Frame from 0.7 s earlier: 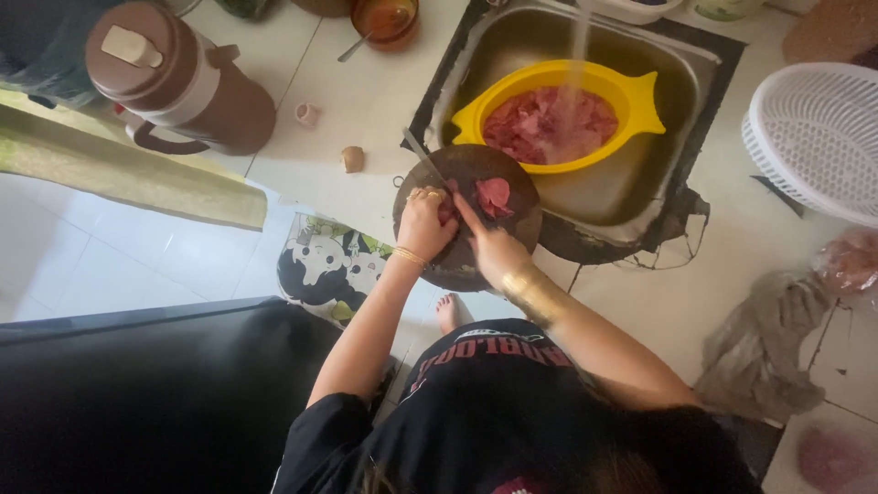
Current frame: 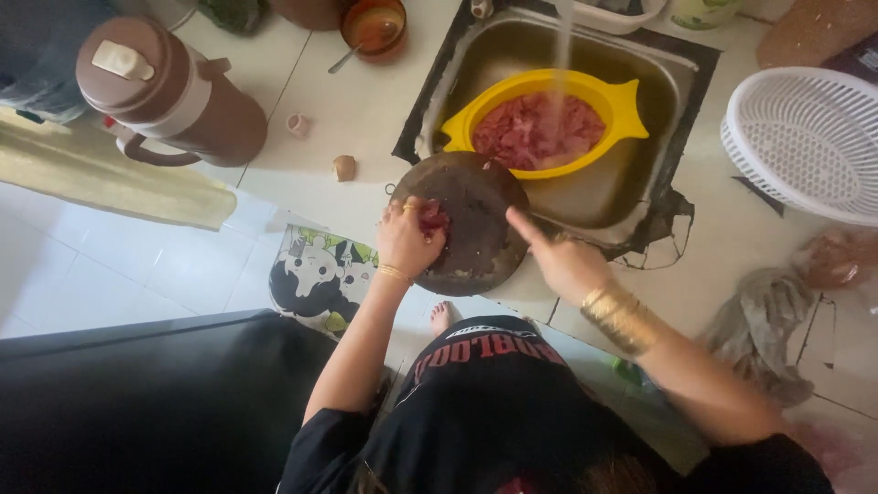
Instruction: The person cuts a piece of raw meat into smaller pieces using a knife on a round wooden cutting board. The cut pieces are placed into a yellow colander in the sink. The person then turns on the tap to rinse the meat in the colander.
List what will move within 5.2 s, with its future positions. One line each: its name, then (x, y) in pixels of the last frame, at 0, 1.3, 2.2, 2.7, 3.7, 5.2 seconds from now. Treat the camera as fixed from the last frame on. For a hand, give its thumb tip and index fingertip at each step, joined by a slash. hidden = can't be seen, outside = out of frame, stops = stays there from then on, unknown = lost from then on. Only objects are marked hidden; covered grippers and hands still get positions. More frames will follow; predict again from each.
kitchen knife with blue handle: (505, 209) (447, 183) (484, 230) (480, 220) (456, 205) (478, 253)
chunk of raw meat: (434, 217) (454, 218) (463, 211) (461, 211) (454, 213) (457, 226)
left hand: (445, 232)/(426, 205) (460, 231)/(451, 210) (458, 218)/(452, 199) (456, 216)/(446, 193) (452, 221)/(446, 208) (447, 237)/(439, 228)
right hand: (533, 250)/(514, 207) (490, 243)/(475, 201) (518, 279)/(496, 238) (515, 272)/(495, 231) (490, 257)/(470, 214) (514, 305)/(493, 260)

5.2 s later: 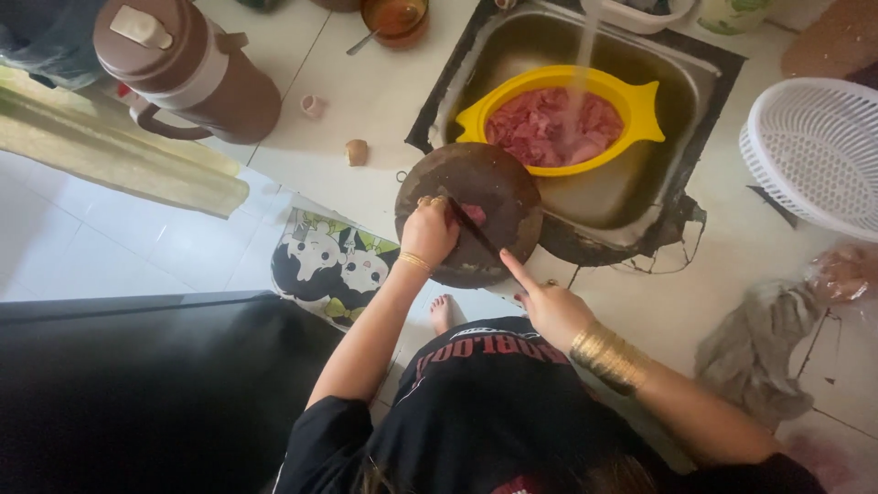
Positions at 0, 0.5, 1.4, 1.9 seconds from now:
kitchen knife with blue handle: (486, 242) (488, 235) (713, 257) (695, 259)
left hand: (455, 226)/(446, 216) (430, 210)/(423, 198) (509, 124)/(505, 120) (433, 209)/(402, 191)
right hand: (519, 295)/(501, 249) (524, 284)/(510, 237) (708, 316)/(733, 281) (703, 313)/(724, 283)

